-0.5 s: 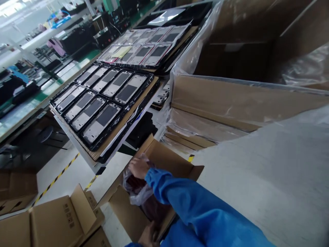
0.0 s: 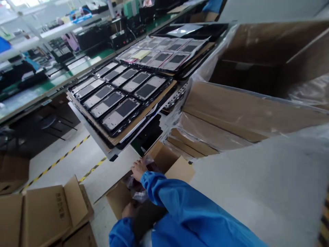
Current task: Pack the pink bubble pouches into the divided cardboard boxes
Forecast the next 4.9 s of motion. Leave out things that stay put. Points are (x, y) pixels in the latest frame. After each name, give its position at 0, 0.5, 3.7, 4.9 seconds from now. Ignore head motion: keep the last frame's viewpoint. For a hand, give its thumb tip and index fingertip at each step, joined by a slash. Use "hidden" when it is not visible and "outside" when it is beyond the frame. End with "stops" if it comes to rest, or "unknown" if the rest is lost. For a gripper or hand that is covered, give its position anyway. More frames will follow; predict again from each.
plastic-lined cardboard box of pink pouches: (147, 185) (136, 198) (152, 193) (159, 194)
left hand: (139, 205)/(136, 202) (144, 216)/(139, 210) (146, 162)/(149, 153) (153, 182)/(154, 170)
right hand: (131, 176)/(132, 172) (154, 192)/(156, 190) (140, 175)/(142, 166) (139, 194)/(146, 191)

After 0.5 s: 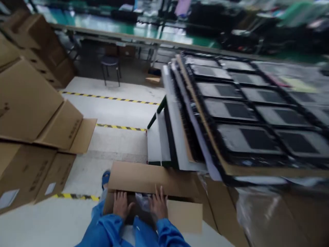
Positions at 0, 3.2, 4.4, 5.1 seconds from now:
plastic-lined cardboard box of pink pouches: (149, 199) (152, 199) (163, 213) (165, 217)
left hand: (129, 204)/(127, 195) (167, 171)/(175, 167) (155, 189)/(165, 182) (169, 196)/(179, 193)
right hand: (152, 198)/(152, 198) (152, 174)/(160, 171) (136, 184)/(143, 188) (134, 192)/(141, 200)

